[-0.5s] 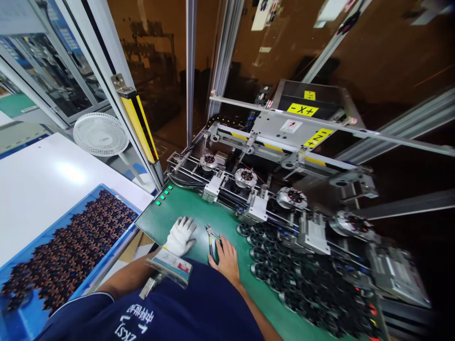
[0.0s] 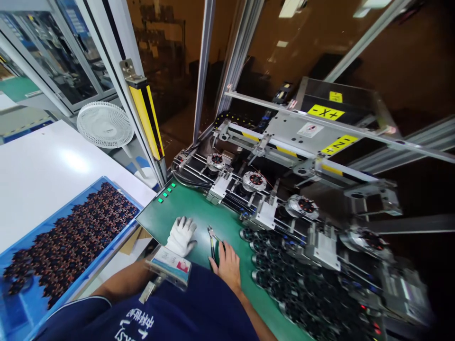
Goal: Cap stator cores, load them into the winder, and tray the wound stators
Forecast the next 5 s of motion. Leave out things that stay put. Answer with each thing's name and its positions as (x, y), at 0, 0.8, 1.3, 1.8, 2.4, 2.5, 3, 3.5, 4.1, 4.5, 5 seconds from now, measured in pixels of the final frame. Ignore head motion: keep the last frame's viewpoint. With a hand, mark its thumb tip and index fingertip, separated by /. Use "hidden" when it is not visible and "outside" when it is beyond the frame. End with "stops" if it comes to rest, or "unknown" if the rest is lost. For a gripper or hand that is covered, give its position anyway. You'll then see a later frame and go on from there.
yellow and black wire cutters: (214, 242) (237, 151) (238, 154) (236, 154) (228, 152) (227, 152) (227, 154) (241, 151) (289, 176) (284, 175) (277, 173)
right hand: (212, 256)/(218, 243) (231, 147)/(235, 158) (230, 147)/(240, 160) (228, 149)/(236, 161) (219, 144)/(230, 157) (218, 145)/(230, 158) (223, 152)/(225, 158) (240, 152)/(241, 157) (282, 173)/(282, 180) (277, 173)/(280, 181) (274, 171)/(275, 178)

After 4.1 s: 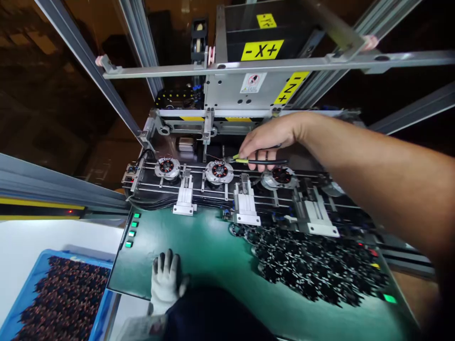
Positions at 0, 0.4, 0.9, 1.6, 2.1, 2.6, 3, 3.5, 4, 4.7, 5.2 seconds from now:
yellow and black wire cutters: (247, 160) (241, 160) (233, 161) (241, 159) (324, 165) (311, 162) (308, 168) (300, 167) (429, 171) (414, 176) (421, 175)
right hand: (238, 157)/(242, 165) (234, 158)/(240, 167) (230, 157)/(234, 167) (242, 158)/(246, 167) (312, 161)/(318, 171) (306, 162)/(312, 169) (297, 166)/(304, 175) (292, 168)/(299, 177) (417, 164)/(417, 178) (395, 169)/(396, 180) (405, 170)/(415, 181)

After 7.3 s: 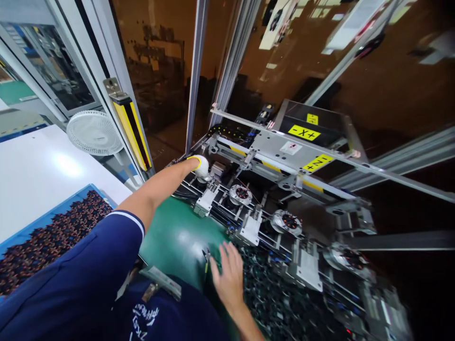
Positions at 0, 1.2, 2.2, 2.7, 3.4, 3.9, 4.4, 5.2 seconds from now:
copper-wound stator: (242, 193) (170, 229) hidden hidden (172, 229) stops
copper-wound stator: (289, 222) (289, 222) (241, 237) (208, 247) (160, 240) hidden hidden (165, 239)
copper-wound stator: (353, 259) (353, 259) (353, 259) (353, 260) (293, 272) (179, 247) (178, 249) (176, 251)
black capped stator core: hidden hidden hidden hidden hidden hidden (246, 298) (211, 178)
right hand: (215, 256)/(220, 244) (191, 263)/(195, 247) outside (358, 268)/(357, 260) (286, 281)/(276, 274) (179, 260)/(178, 253) (242, 309)/(241, 302) (207, 184)/(210, 187)

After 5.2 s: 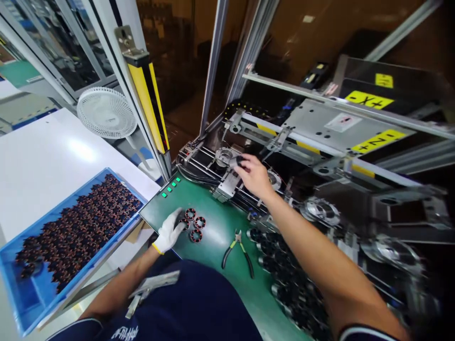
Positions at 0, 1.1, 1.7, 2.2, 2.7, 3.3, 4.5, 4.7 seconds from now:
black capped stator core: (238, 162) (225, 153) (229, 152) stops
black capped stator core: hidden hidden (270, 262) (273, 267) (295, 182) (272, 175) stops
right hand: (232, 169)/(234, 171) (235, 164)/(226, 156) (233, 262)/(229, 250) (265, 271)/(262, 266) (291, 191)/(291, 192) (271, 182)/(268, 180) (286, 309)/(285, 298) (283, 304)/(278, 298)

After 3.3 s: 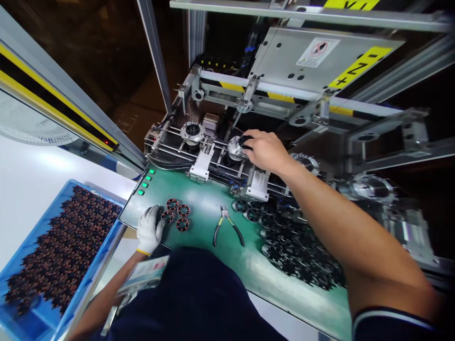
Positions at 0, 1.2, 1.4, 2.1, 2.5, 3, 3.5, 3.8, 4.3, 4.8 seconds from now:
black capped stator core: hidden (276, 255) (276, 255) (313, 160) (308, 160) (301, 163) (305, 161) stops
black capped stator core: hidden hidden hidden hidden hidden hidden (293, 269) (293, 266) (415, 219) (402, 183)
right hand: (244, 149)/(241, 148) (276, 268)/(274, 258) (273, 263)/(269, 258) (314, 167)/(308, 166) (310, 169)/(300, 165) (311, 174)/(296, 167) (296, 276)/(296, 270) (285, 275)/(281, 268) (412, 233)/(393, 223) (392, 192)/(390, 187)

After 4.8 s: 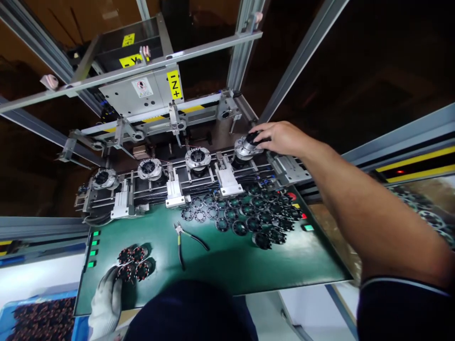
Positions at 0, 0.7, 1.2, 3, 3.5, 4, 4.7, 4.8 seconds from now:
copper-wound stator: (128, 272) (128, 272) (128, 272) (128, 272) (128, 272) (128, 272) (128, 282) (130, 285)
right hand: (255, 146)/(251, 144) (266, 150)/(248, 146) (285, 177)/(281, 161) unknown

